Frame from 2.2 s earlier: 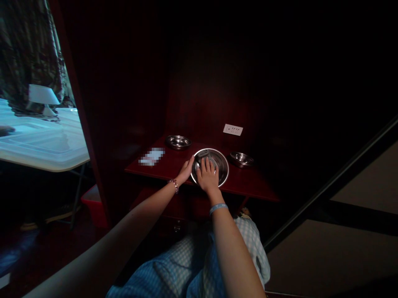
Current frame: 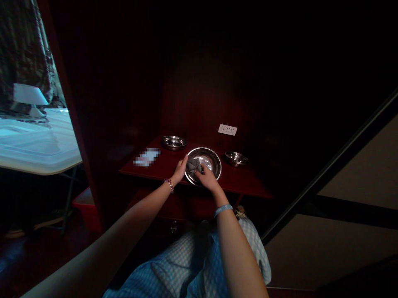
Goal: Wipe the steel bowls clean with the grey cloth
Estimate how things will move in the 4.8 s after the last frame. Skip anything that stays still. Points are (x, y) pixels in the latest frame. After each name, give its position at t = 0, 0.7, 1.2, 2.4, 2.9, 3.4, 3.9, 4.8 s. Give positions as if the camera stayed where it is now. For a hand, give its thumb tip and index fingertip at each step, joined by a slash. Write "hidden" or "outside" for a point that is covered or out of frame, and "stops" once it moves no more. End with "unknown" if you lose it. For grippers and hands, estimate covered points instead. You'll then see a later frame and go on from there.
grey cloth: (195, 166) (203, 164) (203, 165) (198, 166) (193, 169) (195, 174) (197, 179) (196, 177)
right hand: (195, 170)/(195, 165) (201, 162)/(203, 154) (196, 173)/(202, 162) (194, 175)/(195, 161) (190, 175)/(189, 163) unknown

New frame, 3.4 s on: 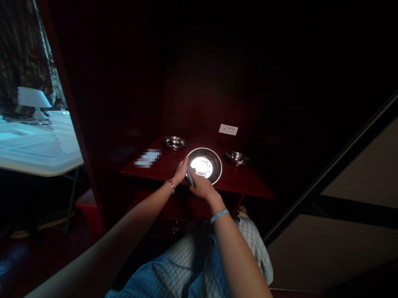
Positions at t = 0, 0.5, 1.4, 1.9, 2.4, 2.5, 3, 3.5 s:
grey cloth: (196, 174) (198, 180) (197, 178) (193, 177) (202, 165) (209, 159) (210, 161) (221, 170)

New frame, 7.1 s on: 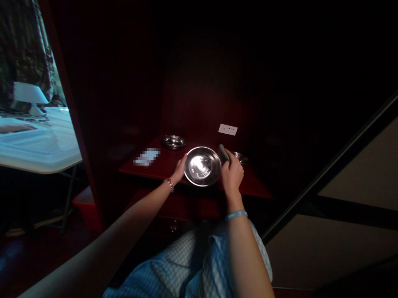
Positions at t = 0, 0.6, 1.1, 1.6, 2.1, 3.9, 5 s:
grey cloth: (224, 155) (193, 154) (200, 152) (220, 158) (216, 158) hidden (200, 173)
right hand: (227, 162)/(225, 151) (202, 166)/(191, 152) (202, 163)/(197, 150) (216, 165)/(216, 152) (215, 165)/(209, 157) unknown

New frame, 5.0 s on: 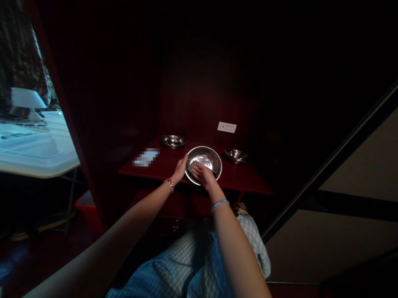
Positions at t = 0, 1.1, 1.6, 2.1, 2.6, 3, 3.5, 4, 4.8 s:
right hand: (198, 163)/(194, 162) (191, 171)/(188, 169) (181, 184)/(186, 169) (181, 182)/(187, 168) (181, 187)/(187, 170) stops

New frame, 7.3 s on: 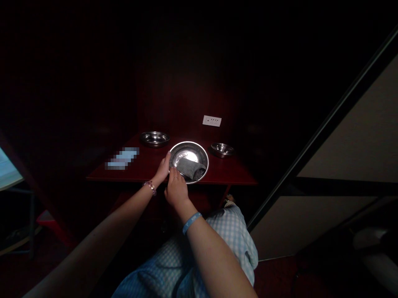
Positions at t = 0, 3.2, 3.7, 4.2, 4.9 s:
grey cloth: (191, 170) (190, 171) (190, 171) (190, 168) (186, 156)
right hand: (167, 188)/(171, 167) (168, 187)/(172, 168) (167, 187)/(171, 167) (173, 176)/(175, 172) (185, 166)/(181, 155)

